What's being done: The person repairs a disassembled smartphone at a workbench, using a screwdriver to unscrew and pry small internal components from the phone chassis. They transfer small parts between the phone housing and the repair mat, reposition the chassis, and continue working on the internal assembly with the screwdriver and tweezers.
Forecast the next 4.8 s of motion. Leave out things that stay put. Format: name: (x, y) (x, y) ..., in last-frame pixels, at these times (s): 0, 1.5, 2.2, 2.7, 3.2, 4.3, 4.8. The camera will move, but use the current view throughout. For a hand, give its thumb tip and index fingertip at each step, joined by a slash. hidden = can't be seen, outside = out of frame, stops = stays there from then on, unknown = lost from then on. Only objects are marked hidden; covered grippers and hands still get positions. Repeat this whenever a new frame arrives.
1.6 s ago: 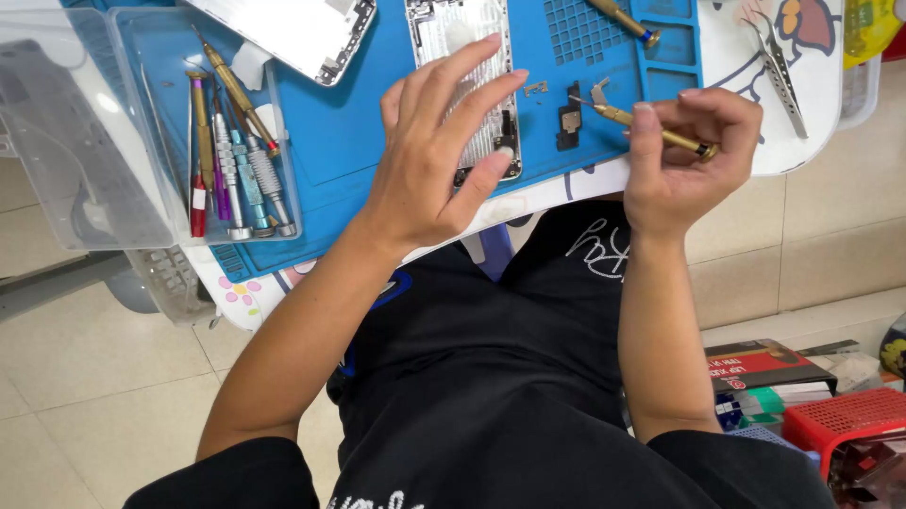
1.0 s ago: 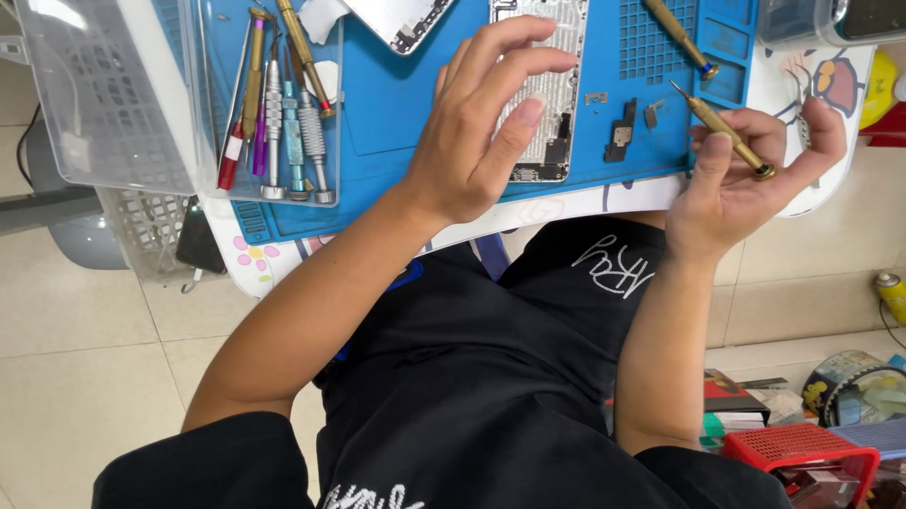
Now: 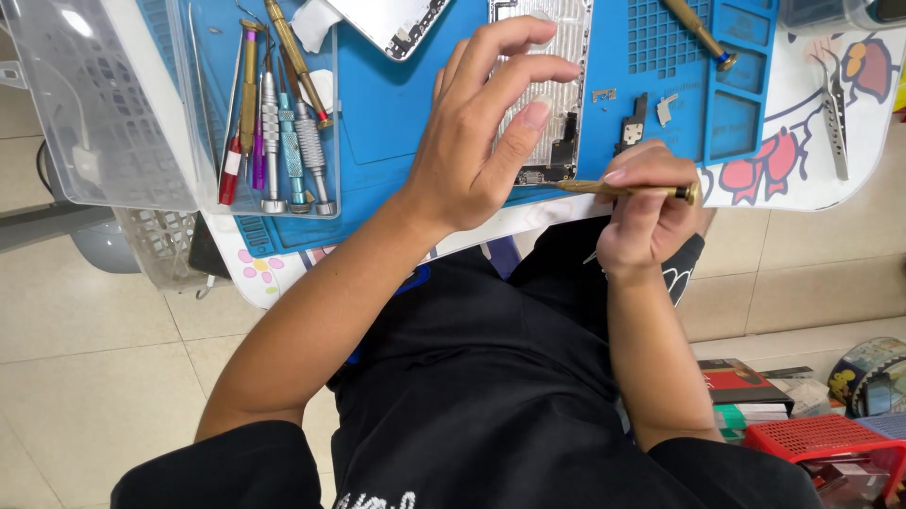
gold precision screwdriver: (623, 189) (628, 196) (627, 198) (605, 208) hidden (579, 201) (597, 199)
left hand: (539, 113)/(561, 84) (550, 116)/(571, 90) (548, 121)/(572, 94) (549, 132)/(567, 105) (545, 132)/(563, 101) (547, 132)/(560, 103) (545, 126)/(566, 94)
right hand: (653, 197)/(630, 176) (639, 207)/(618, 184) (641, 210)/(620, 185) (572, 214)/(577, 197) (546, 209)/(570, 200) (551, 206)/(580, 188) (560, 197)/(578, 168)

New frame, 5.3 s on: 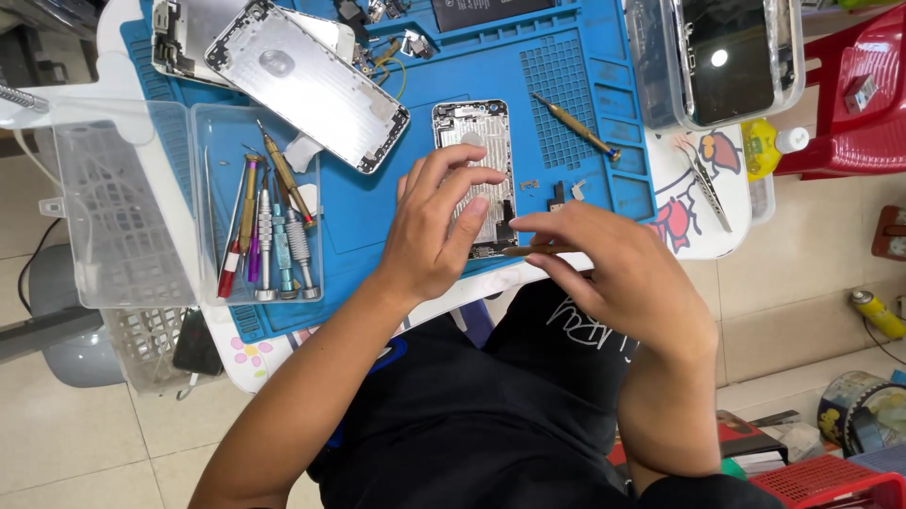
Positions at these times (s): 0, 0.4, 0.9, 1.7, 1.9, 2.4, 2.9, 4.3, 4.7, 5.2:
gold precision screwdriver: (545, 250) (596, 219) (581, 212) (582, 214) (588, 216) (591, 217) (614, 218) (531, 253) (528, 252) (513, 260)
left hand: (483, 202)/(497, 180) (499, 217)/(499, 180) (515, 257)/(528, 191) (523, 259)/(527, 202) (520, 260)/(525, 203) (512, 263)/(527, 201) (466, 210)/(493, 174) (460, 196)/(488, 186) stops
right hand: (532, 262)/(519, 222) (594, 214)/(618, 182) (581, 201)/(600, 187) (584, 199)/(599, 192) (591, 199)/(609, 192) (603, 200)/(621, 196) (635, 200)/(632, 207) (533, 257)/(522, 245) (530, 256)/(519, 244) (495, 255)/(500, 249)

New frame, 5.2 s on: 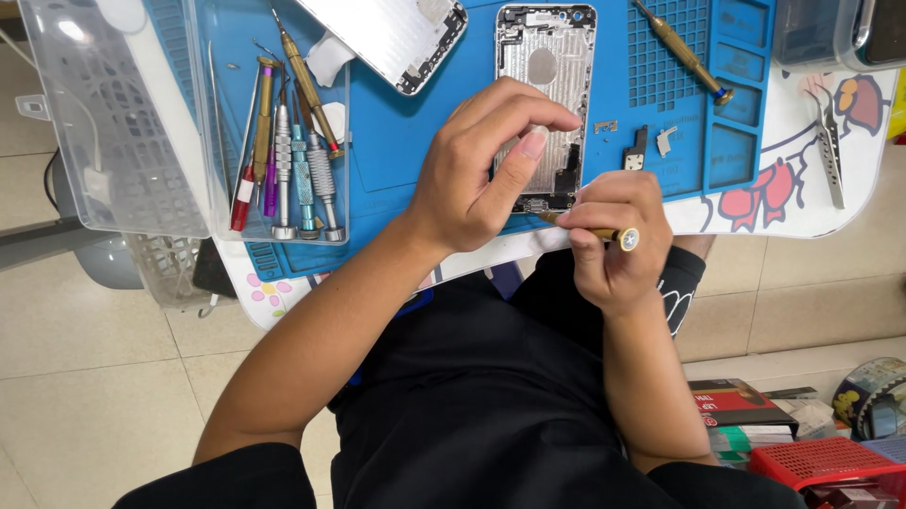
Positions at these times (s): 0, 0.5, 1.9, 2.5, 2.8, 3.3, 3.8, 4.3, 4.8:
gold precision screwdriver: (586, 228) (569, 227) (556, 234) (557, 232) (559, 232) (658, 205) (665, 189) stops
left hand: (540, 138)/(569, 128) (541, 141)/(571, 135) (540, 145)/(567, 137) (540, 145)/(568, 137) (539, 142)/(566, 137) (542, 150)/(567, 138) (560, 175)/(569, 142) (566, 185)/(578, 153) (580, 231)/(598, 165)
right hand: (566, 219)/(570, 211) (564, 233)/(588, 229) (534, 250)/(545, 212) (548, 238)/(544, 210) (560, 239)/(544, 208) (646, 206)/(674, 175) (668, 176)/(698, 177) (663, 177)/(693, 174) (660, 176)/(692, 173)

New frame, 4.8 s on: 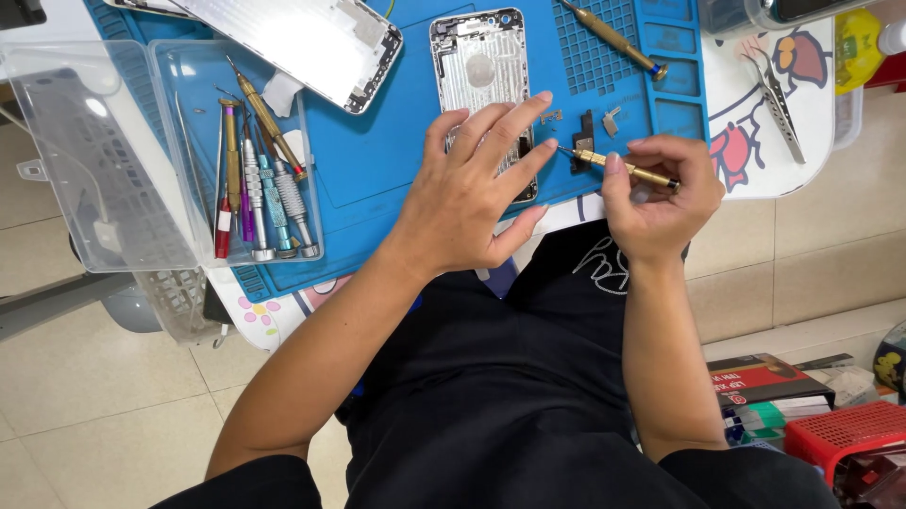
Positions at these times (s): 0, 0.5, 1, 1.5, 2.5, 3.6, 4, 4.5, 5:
gold precision screwdriver: (620, 167) (622, 167) (624, 171) (628, 170) (668, 153) (537, 204) (534, 205) (515, 211) (480, 210)
left hand: (541, 217)/(546, 151) (541, 209)/(548, 149) (538, 209)/(547, 148) (537, 213)/(549, 152) (478, 138)/(490, 87) (480, 141)/(498, 100) stops
right hand: (615, 153)/(644, 147) (615, 153)/(645, 147) (623, 157)/(652, 152) (631, 157)/(661, 154) (677, 163)/(685, 155) (541, 208)/(530, 195) (532, 209)/(526, 196) (495, 221)/(504, 210) (491, 213)/(488, 205)

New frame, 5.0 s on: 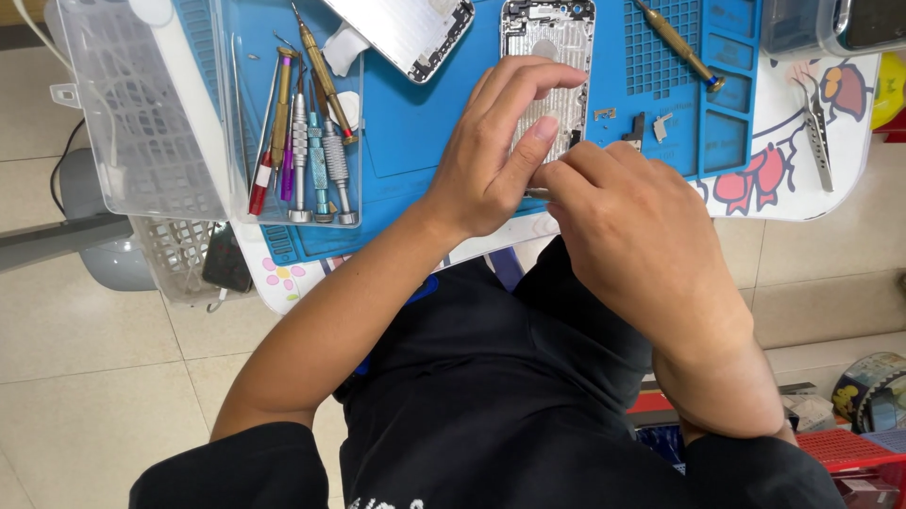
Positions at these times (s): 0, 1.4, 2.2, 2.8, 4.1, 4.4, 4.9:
gold precision screwdriver: (542, 192) hidden (595, 195) (663, 174) (660, 179) stops
left hand: (554, 123)/(573, 87) (550, 127)/(575, 86) (546, 123)/(572, 86) (552, 124)/(578, 97) (577, 208)/(601, 151) stops
right hand: (552, 197)/(552, 188) (540, 201)/(556, 188) (587, 203)/(579, 168) (660, 166)/(689, 161) (658, 165)/(686, 163) (655, 165)/(685, 163) (664, 164)/(695, 167)

